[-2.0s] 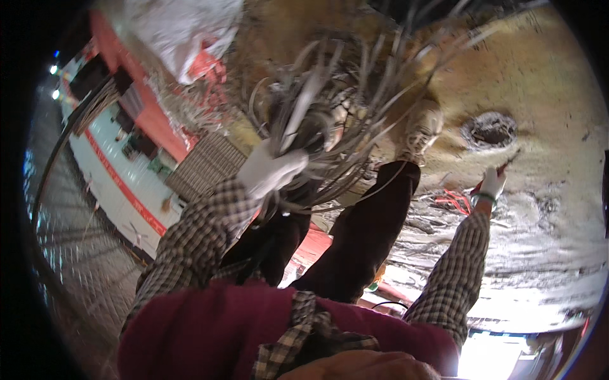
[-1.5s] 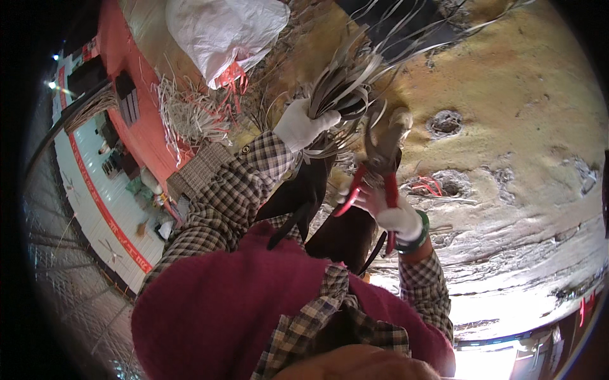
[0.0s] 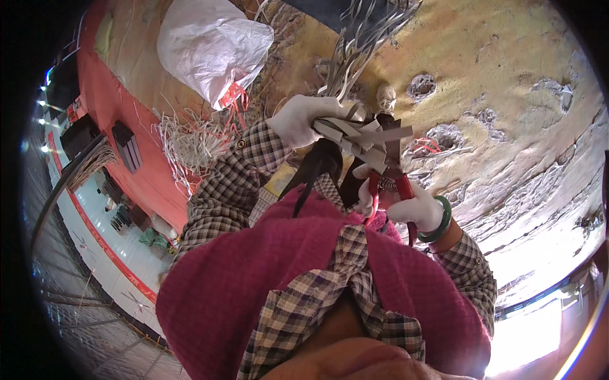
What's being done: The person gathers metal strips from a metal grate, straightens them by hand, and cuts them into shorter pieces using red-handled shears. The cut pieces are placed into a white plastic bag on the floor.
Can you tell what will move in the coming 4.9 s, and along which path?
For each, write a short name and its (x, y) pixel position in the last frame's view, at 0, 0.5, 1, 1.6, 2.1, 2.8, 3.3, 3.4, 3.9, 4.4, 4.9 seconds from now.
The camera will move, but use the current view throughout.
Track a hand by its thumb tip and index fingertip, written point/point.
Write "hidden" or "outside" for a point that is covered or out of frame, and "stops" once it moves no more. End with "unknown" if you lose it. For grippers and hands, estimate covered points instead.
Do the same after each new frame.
red-handled shears: (390, 168) (389, 181) (402, 177) (400, 171) (387, 157) (502, 110) hidden hidden hidden (409, 121) (409, 121)
large bundle of long gray strips: (341, 129) (340, 127) (354, 137) (359, 119) (343, 86) (345, 89) (282, 60) (225, 67) (57, 261) (76, 205) (184, 171)
left hand: (340, 135)/(347, 121) (342, 130)/(359, 115) (352, 142)/(369, 128) (359, 122)/(366, 111) (353, 115)/(360, 101) (351, 114)/(353, 101) (292, 77)/(277, 55) (221, 76)/(206, 56) unknown
right hand: (388, 212)/(362, 179) (391, 213)/(374, 200) (408, 222)/(373, 189) (408, 222)/(381, 195) (409, 209)/(371, 168) (486, 128)/(478, 108) (428, 69)/(444, 42) (345, 62)/(345, 7) (88, 228)/(65, 199) unknown

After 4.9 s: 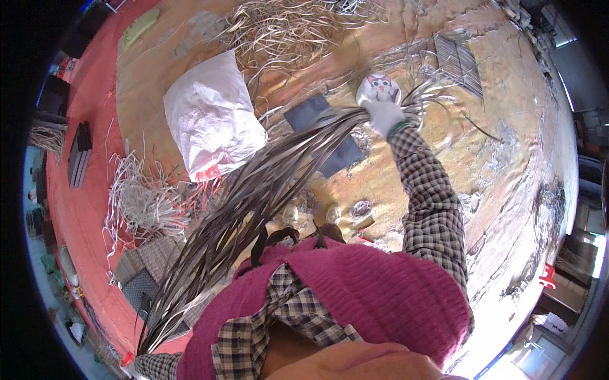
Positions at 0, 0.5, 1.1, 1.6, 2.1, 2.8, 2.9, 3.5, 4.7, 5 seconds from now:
large bundle of long gray strips: (252, 195) (281, 187) (219, 181) (249, 206) (251, 205) (250, 185) (254, 177) (288, 166) (354, 198) (348, 198)
left hand: (141, 258)/(125, 252) (254, 224)/(235, 178) (143, 247)/(131, 210) (206, 235)/(186, 192) (240, 227)/(240, 201) (254, 206)/(256, 200) (265, 198)/(265, 195) (299, 185)/(302, 185) (354, 223)/(355, 223) (350, 216)/(344, 216)
right hand: (368, 118)/(362, 105) (252, 207)/(256, 205) (324, 129)/(319, 122) (261, 191)/(261, 189) (270, 192)/(269, 188) (293, 179)/(298, 173) (293, 173)/(290, 173) (301, 176)/(301, 175) (367, 195)/(365, 183) (357, 205)/(362, 190)

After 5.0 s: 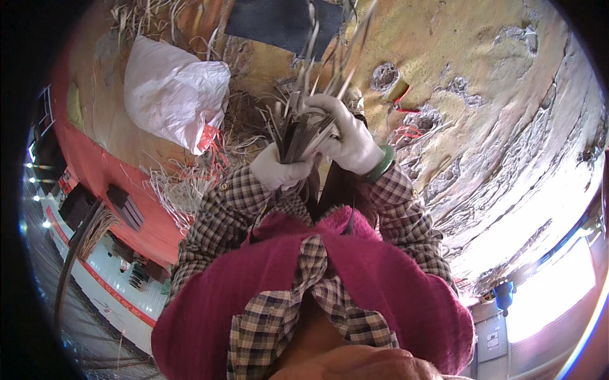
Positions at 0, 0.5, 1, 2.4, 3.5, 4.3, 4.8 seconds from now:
red-handled shears: (398, 104) (398, 104) (401, 106) (371, 165) (248, 328) (536, 212) (359, 363)
large bundle of long gray strips: (297, 136) (302, 105) (301, 97) (278, 85) (215, 178) (117, 205) (146, 239)
left hand: (312, 165)/(308, 163) (310, 116)/(309, 126) (312, 103)/(311, 111) (295, 97)/(291, 94) (252, 216)/(243, 178) (155, 224)/(166, 207) (210, 269)/(195, 240)
right hand: (317, 140)/(317, 104) (405, 106)/(404, 103) (408, 106)/(408, 105) (379, 182)/(371, 177) (302, 331)/(245, 274) (513, 205)/(523, 185) (379, 345)/(354, 308)

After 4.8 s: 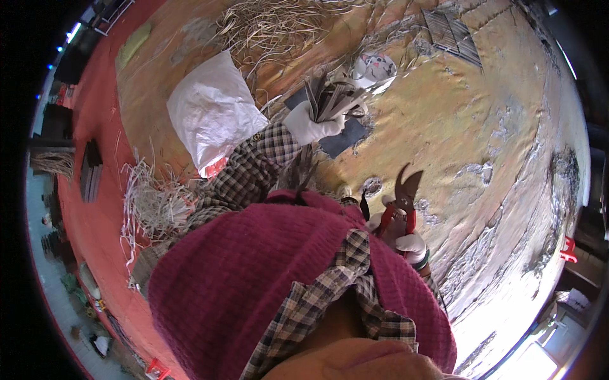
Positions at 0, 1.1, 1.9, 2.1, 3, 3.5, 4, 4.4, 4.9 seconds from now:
red-handled shears: (402, 202) (401, 165) (392, 175) (397, 172) (392, 202) (385, 203) (394, 204) (388, 210) (395, 212)
large bundle of long gray strips: (328, 103) (355, 143) (353, 146) (357, 156) (358, 196) (359, 179) (361, 199) (362, 187) (365, 192)
left hand: (344, 131)/(343, 121) (352, 152)/(376, 129) (349, 161)/(362, 149) (344, 171)/(363, 156) (349, 200)/(356, 195) (340, 182)/(359, 176) (339, 196)/(351, 193) (342, 186)/(357, 180) (342, 191)/(355, 186)
right hand: (398, 243)/(382, 207) (398, 212)/(372, 182) (391, 217)/(369, 187) (393, 213)/(372, 185) (384, 230)/(370, 220) (375, 227)/(365, 215) (388, 228)/(370, 213) (377, 235)/(367, 216) (378, 236)/(370, 218)

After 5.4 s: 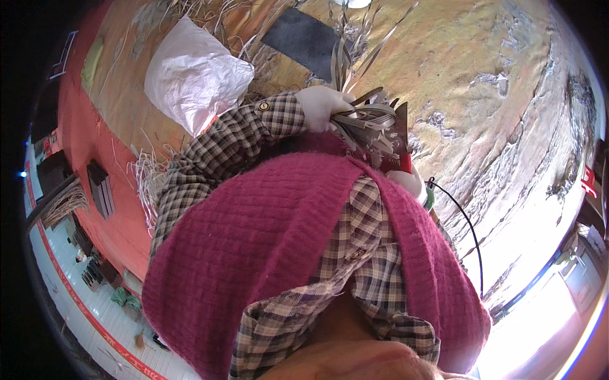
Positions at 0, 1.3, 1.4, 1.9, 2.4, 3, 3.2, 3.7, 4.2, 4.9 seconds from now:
red-handled shears: (402, 150) (414, 119) (410, 122) (434, 81) (396, 79) (341, 37) (341, 37) hidden hidden hidden
large bundle of long gray strips: (364, 125) (347, 114) (350, 117) (349, 110) (253, 44) (267, 50) (244, 49) (334, 48) (395, 45) (304, 43)
small bunch of gray strips: hidden hidden hidden hidden hidden hidden (339, 30) (390, 72) (401, 138) (350, 77)
left hand: (333, 127)/(351, 117) (312, 116)/(338, 110) (314, 120)/(339, 113) (321, 119)/(341, 102) (279, 50)/(278, 56) (290, 60)/(291, 64) (267, 51)/(277, 57) (336, 58)/(354, 69) (398, 78)/(401, 69) (319, 68)/(307, 49)
right hand: (386, 174)/(378, 161) (426, 155)/(393, 143) (428, 154)/(398, 145) (428, 111)/(412, 98) (397, 92)/(403, 80) (280, 75)/(272, 64) (311, 44)/(308, 47) (376, 64)/(356, 66) (441, 134)/(436, 127) (340, 58)/(339, 58)

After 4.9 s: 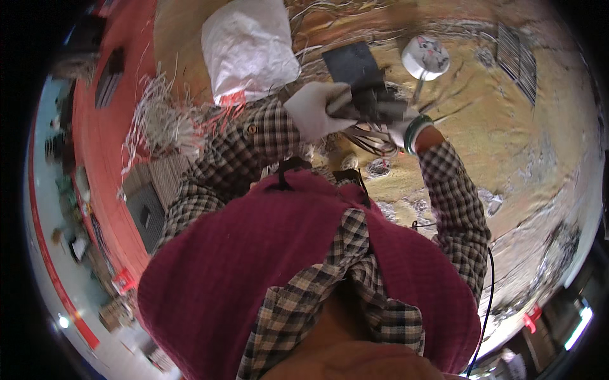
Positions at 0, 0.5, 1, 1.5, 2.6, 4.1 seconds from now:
large bundle of long gray strips: (360, 103) (358, 95) (404, 123) (341, 61) (199, 35) (461, 119)
small bunch of gray strips: (373, 142) (368, 148) (368, 170) (373, 126) (365, 59) (505, 8)
left hand: (356, 130)/(359, 108) (349, 121)/(347, 108) (377, 139)/(384, 136) (347, 95)/(349, 90) (216, 40)/(215, 41) (464, 137)/(450, 122)
right hand: (376, 123)/(374, 121) (376, 151)/(378, 148) (345, 170)/(333, 155) (359, 113)/(342, 114) (363, 106)/(374, 92) (489, 216)/(485, 214)

